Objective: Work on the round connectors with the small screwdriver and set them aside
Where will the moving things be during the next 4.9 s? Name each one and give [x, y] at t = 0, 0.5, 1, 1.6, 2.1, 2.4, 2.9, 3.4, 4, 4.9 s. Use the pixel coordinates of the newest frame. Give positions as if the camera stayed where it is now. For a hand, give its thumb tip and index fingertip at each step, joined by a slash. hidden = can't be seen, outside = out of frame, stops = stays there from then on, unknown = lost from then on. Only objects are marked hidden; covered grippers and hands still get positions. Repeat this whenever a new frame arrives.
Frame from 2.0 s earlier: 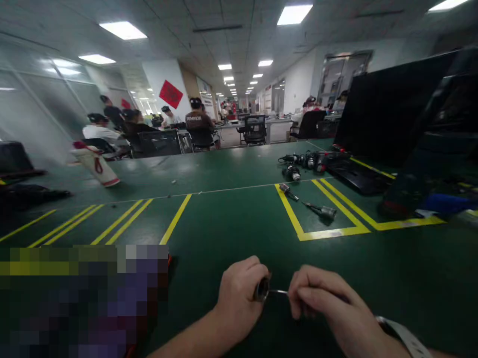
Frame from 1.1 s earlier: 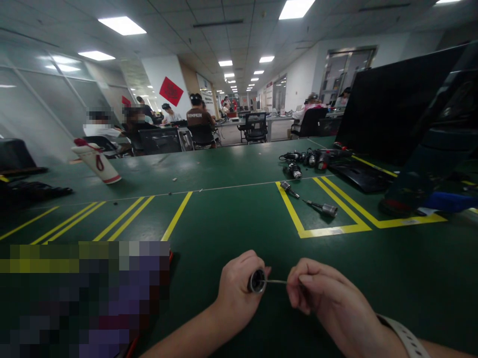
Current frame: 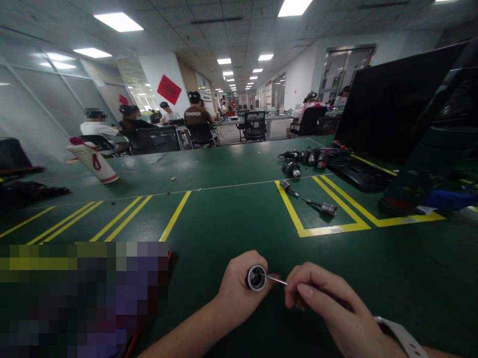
small screwdriver with dark blue handle: [305, 290] [300, 287] [299, 290] [307, 301] [302, 296] [298, 308] [298, 302] [300, 284] [301, 285] [302, 295]
left hand: [275, 276]/[263, 285] [272, 274]/[260, 282] [271, 276]/[260, 284] [272, 276]/[262, 284] [269, 277]/[266, 270] [269, 279]/[265, 275] [267, 275]/[256, 283] [267, 277]/[258, 284] [272, 280]/[263, 286] [271, 279]/[262, 286]
right hand: [296, 286]/[291, 304] [293, 280]/[285, 295] [294, 287]/[288, 305] [300, 293]/[292, 313] [294, 295]/[279, 296] [288, 314]/[273, 302] [290, 309]/[275, 291] [289, 283]/[276, 285] [291, 285]/[280, 287] [296, 296]/[281, 295]

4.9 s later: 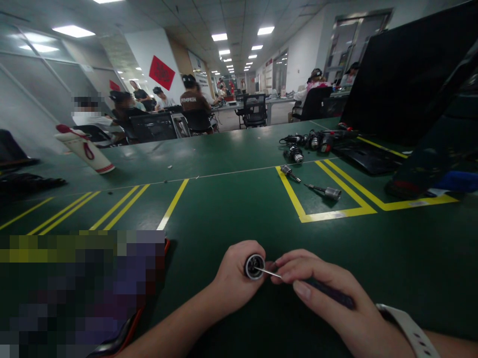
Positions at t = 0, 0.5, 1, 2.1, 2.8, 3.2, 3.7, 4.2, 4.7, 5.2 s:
small screwdriver with dark blue handle: [303, 284] [311, 289] [306, 268] [303, 293] [306, 290] [308, 292] [311, 296] [311, 296] [307, 300] [311, 300]
right hand: [297, 285]/[280, 285] [302, 283]/[292, 294] [296, 262]/[289, 277] [295, 299]/[280, 293] [298, 289]/[283, 295] [302, 289]/[288, 300] [300, 295]/[285, 298] [302, 292]/[289, 301] [297, 303]/[283, 306] [302, 295]/[291, 307]

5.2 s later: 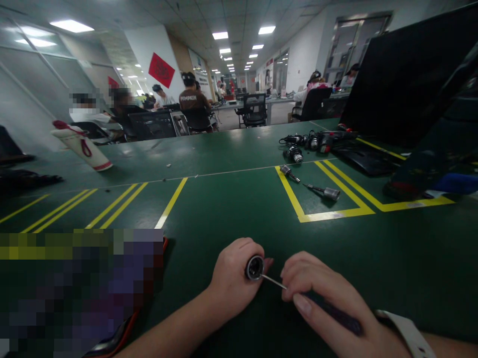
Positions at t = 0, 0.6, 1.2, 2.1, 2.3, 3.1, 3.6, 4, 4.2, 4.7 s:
small screwdriver with dark blue handle: [308, 300] [304, 300] [306, 280] [310, 292] [313, 295] [307, 271] [311, 281] [311, 298] [312, 305] [312, 285]
left hand: [268, 259]/[262, 267] [267, 263]/[263, 270] [266, 263]/[262, 270] [268, 264]/[263, 271] [270, 266]/[264, 272] [268, 267]/[263, 271] [267, 262]/[261, 266] [268, 265]/[263, 270] [269, 266]/[264, 271] [271, 269]/[264, 275]
right hand: [299, 295]/[287, 308] [298, 299]/[281, 302] [294, 274]/[288, 294] [299, 284]/[291, 304] [301, 285]/[297, 309] [292, 261]/[291, 287] [301, 274]/[298, 299] [299, 288]/[292, 308] [299, 299]/[291, 320] [299, 277]/[301, 306]

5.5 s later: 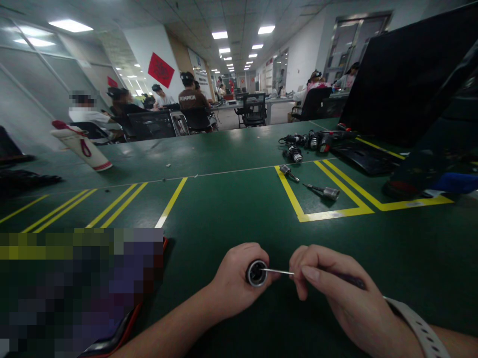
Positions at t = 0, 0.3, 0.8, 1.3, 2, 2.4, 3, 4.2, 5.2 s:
small screwdriver with dark blue handle: [312, 276] [312, 278] [298, 268] [273, 282] [283, 193] [284, 195] [320, 189] [287, 233] [290, 272]
round metal connector: [256, 273] [250, 269] [248, 277] [253, 320] [275, 195] stops
round metal connector: [326, 193] [326, 193] [326, 193] [326, 193] [326, 193] [326, 193] [318, 191] [252, 256] [241, 260]
left hand: [275, 275]/[266, 275] [273, 272]/[263, 272] [274, 277]/[268, 260] [289, 315]/[281, 243] [254, 253]/[248, 220] [257, 258]/[258, 226] [260, 262]/[263, 232] [254, 256]/[263, 244] [259, 251]/[250, 264]
right hand: [301, 268]/[304, 292] [304, 269]/[306, 295] [289, 291]/[278, 282] [276, 313]/[251, 312] [282, 200]/[276, 196] [282, 202]/[278, 197] [322, 197]/[321, 191] [276, 241]/[267, 239] [281, 272]/[275, 280]

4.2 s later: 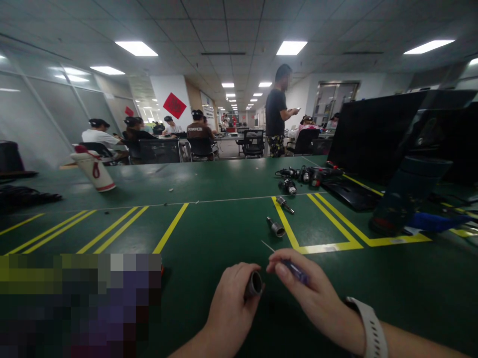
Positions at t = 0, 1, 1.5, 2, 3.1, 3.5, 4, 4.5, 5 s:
small screwdriver with dark blue handle: [285, 262] [289, 299] [291, 299] [286, 286] [295, 292] [289, 292] [290, 295] [290, 288] [289, 292]
round metal connector: [254, 284] [245, 287] stops
left hand: [254, 288]/[263, 274] [260, 281]/[251, 294] [258, 281]/[253, 293] [258, 281]/[253, 295] stops
right hand: [276, 269]/[269, 267] [280, 299]/[275, 307] [281, 300]/[279, 310] [279, 281]/[280, 291] [285, 292]/[284, 305] [282, 287]/[282, 297] [283, 292]/[281, 306] [285, 285]/[285, 297] [282, 288]/[281, 299]

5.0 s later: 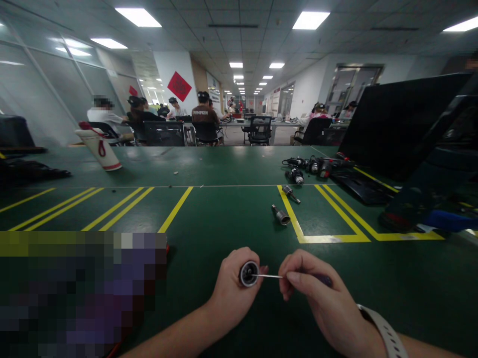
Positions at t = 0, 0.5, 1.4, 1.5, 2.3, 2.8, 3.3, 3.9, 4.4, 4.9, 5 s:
right hand: [286, 274]/[285, 285] [289, 283]/[288, 296] [287, 281]/[284, 293] [286, 277]/[284, 288] [290, 278]/[290, 291] [288, 280]/[285, 294] [288, 279]/[285, 294] [289, 282]/[284, 297] [288, 275]/[285, 288] [289, 280]/[286, 294] [289, 279]/[286, 293]

